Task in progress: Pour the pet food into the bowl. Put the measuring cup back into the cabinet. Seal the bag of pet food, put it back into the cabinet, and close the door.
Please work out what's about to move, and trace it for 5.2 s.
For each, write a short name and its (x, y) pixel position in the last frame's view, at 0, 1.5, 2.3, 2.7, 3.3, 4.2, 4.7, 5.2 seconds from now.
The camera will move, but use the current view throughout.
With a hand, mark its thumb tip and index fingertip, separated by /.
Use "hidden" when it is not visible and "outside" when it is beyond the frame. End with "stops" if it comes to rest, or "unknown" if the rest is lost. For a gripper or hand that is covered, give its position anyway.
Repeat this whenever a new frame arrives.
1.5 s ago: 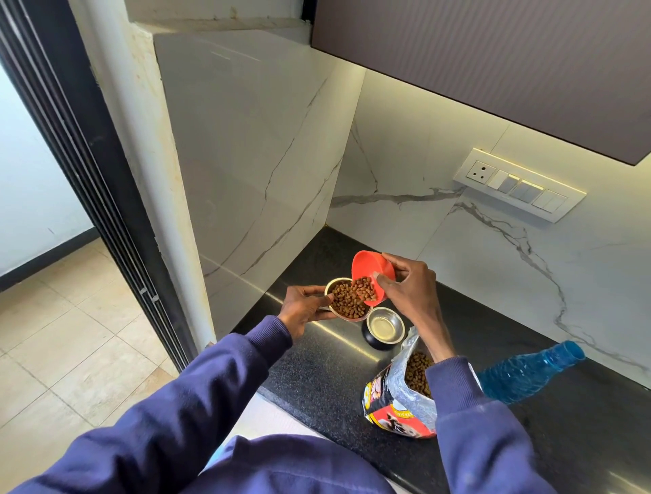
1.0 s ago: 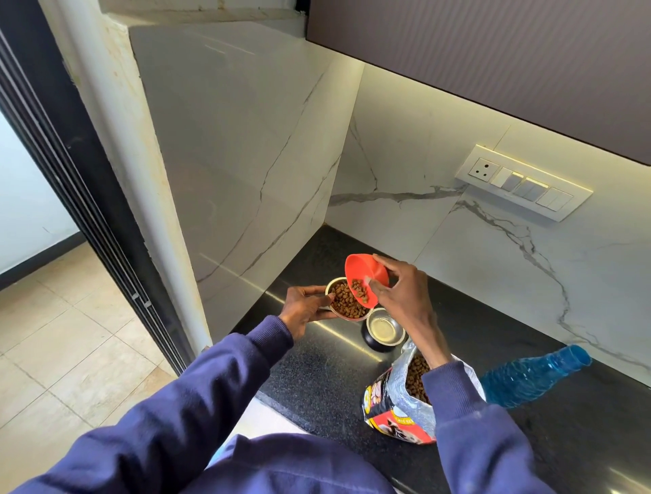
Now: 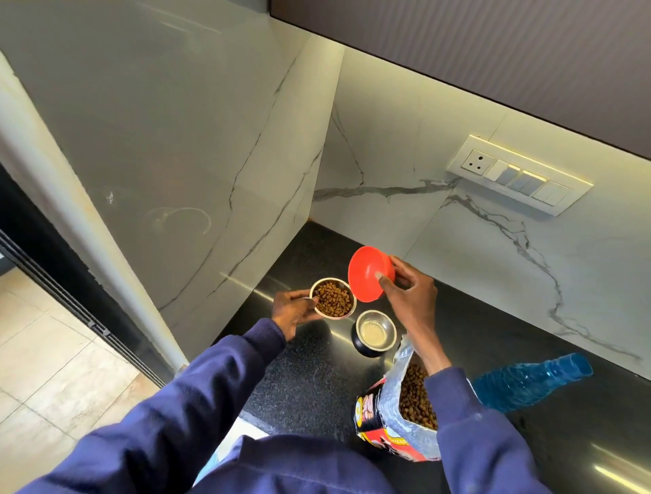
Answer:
red plastic measuring cup: (370, 274) (460, 354) (543, 381) (631, 328) outside outside outside hidden
steel pet bowl with kibble: (333, 298) (343, 329) stops
left hand: (317, 303)/(317, 295) (360, 366)/(358, 357) (425, 366)/(424, 354) (579, 260)/(571, 233) outside outside (502, 279)/(510, 258) (426, 374)/(431, 365)
right hand: (378, 275)/(393, 254) (477, 360)/(480, 342) (571, 392)/(563, 367) outside outside outside outside (506, 370)/(495, 360)

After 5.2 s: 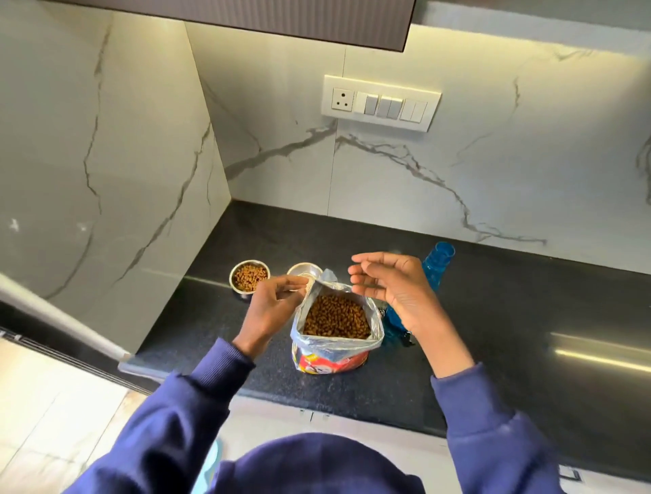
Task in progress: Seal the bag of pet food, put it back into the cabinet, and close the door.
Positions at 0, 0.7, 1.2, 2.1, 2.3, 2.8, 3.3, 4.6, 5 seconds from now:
red puppy food bag: (335, 328) (332, 332) (327, 337) (329, 337) (330, 338) (326, 340) stops
left hand: (306, 292)/(310, 284) (308, 320)/(309, 321) (280, 297)/(281, 292) (326, 337)/(329, 309) (337, 327)/(321, 324) (336, 334)/(320, 334) (304, 318)/(302, 324) (314, 320)/(306, 328) (316, 322)/(303, 324)
right hand: (364, 268)/(355, 263) (365, 315)/(374, 309) (381, 322)/(380, 316) (369, 334)/(356, 302) (359, 319)/(355, 301) (355, 320)/(342, 309) (357, 310)/(350, 308) (349, 323)/(357, 333) (352, 321)/(352, 310)

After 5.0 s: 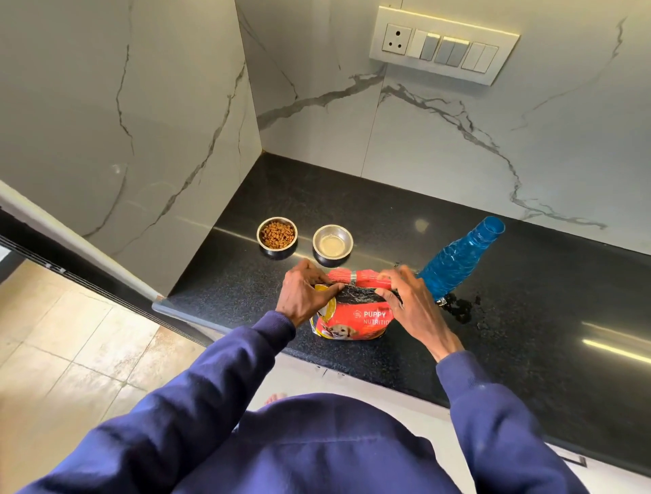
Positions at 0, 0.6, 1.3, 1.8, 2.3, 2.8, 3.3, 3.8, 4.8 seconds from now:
red puppy food bag: (352, 307) (351, 303) (339, 272) (394, 153) outside outside outside outside outside
left hand: (342, 286)/(329, 287) (337, 273)/(322, 267) (311, 227)/(325, 245) outside/(385, 55) outside outside outside outside unknown
right hand: (379, 289)/(380, 277) (362, 340)/(383, 272) (343, 307)/(378, 236) (389, 185)/(482, 96) unknown

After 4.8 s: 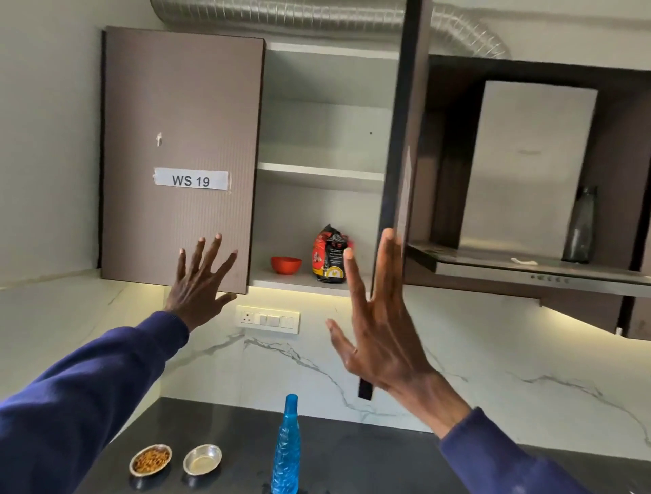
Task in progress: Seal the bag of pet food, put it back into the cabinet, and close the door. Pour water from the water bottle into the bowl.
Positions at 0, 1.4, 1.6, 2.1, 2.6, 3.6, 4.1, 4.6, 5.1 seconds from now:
steel pet water bowl: (202, 461) (202, 461) (202, 461) (202, 461) (200, 461) (220, 438) (216, 431) stops
blue plastic water bottle: (287, 450) (287, 450) (287, 450) (287, 450) (292, 470) (290, 469) (307, 453) (319, 451) (322, 447)
brown cabinet door with instruction sheet: (399, 168) (332, 245) (306, 281) stops
left hand: (235, 302)/(231, 254) (224, 298)/(217, 268) (224, 330)/(216, 306) (207, 419)/(206, 416) (193, 469)/(191, 467) (202, 436)/(203, 436) (198, 430)/(199, 430) stops
right hand: (326, 317)/(354, 249) (254, 317)/(255, 286) (256, 344)/(256, 320) (275, 386)/(279, 379) (278, 390)/(280, 401) (269, 395)/(270, 407) (238, 416)/(242, 413) (237, 427)/(241, 418) (240, 427)/(241, 417)

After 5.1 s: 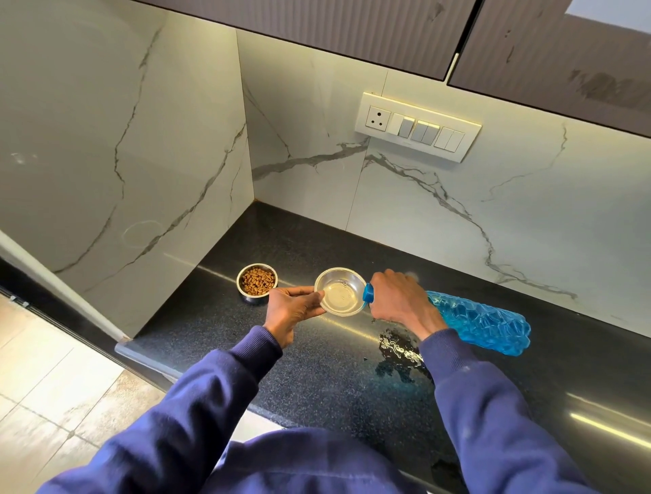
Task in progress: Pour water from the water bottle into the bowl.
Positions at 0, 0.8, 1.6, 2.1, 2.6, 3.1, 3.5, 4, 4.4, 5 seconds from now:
steel pet water bowl: (341, 291) (343, 295) (342, 296) (342, 296) (342, 297) (341, 299) (341, 302) (340, 303) (341, 304) (336, 308)
blue plastic water bottle: (459, 319) (463, 314) (465, 312) (466, 307) (465, 304) (465, 304) (465, 301) (465, 296) (460, 302) (414, 309)
left hand: (321, 298)/(320, 293) (324, 300)/(324, 298) (325, 303)/(322, 300) (324, 302)/(323, 299) (324, 303)/(322, 301) (323, 305)/(322, 303) (323, 308)/(322, 306) (322, 309)/(320, 306) (323, 310)/(322, 308) (321, 315)/(317, 312)
right hand: (374, 302)/(374, 287) (374, 307)/(372, 289) (375, 306)/(373, 286) (375, 302)/(373, 281) (377, 301)/(374, 280) (376, 298)/(373, 278) (374, 295)/(372, 273) (375, 289)/(373, 268) (373, 285)/(375, 269) (421, 259)/(419, 275)

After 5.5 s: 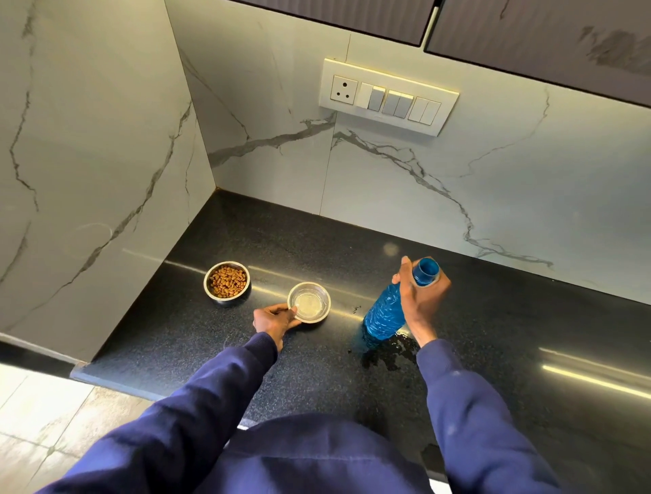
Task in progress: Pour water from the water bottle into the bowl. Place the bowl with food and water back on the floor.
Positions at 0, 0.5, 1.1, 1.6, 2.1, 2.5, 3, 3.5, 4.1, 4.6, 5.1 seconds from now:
steel pet bowl with kibble: (227, 282) (227, 282) (227, 282) (224, 281) (226, 291) (190, 330) outside outside outside (156, 490) (156, 489)
steel pet water bowl: (308, 303) (309, 303) (309, 303) (306, 302) (300, 306) (279, 324) (179, 402) (75, 479) (132, 453) (170, 448) (174, 447)
left hand: (297, 313)/(292, 309) (272, 323)/(274, 321) (226, 323)/(228, 319) (208, 294)/(207, 292) (212, 303)/(210, 303) (178, 349)/(178, 348) outside outside outside outside outside
right hand: (407, 258)/(406, 269) (383, 293)/(405, 284) (336, 335)/(347, 341) (319, 314)/(321, 312) (316, 318)/(313, 318) (298, 330)/(296, 337) (208, 395)/(206, 401) (111, 460)/(104, 468) (146, 442)/(151, 443) (182, 439)/(184, 438) (185, 440)/(187, 437)

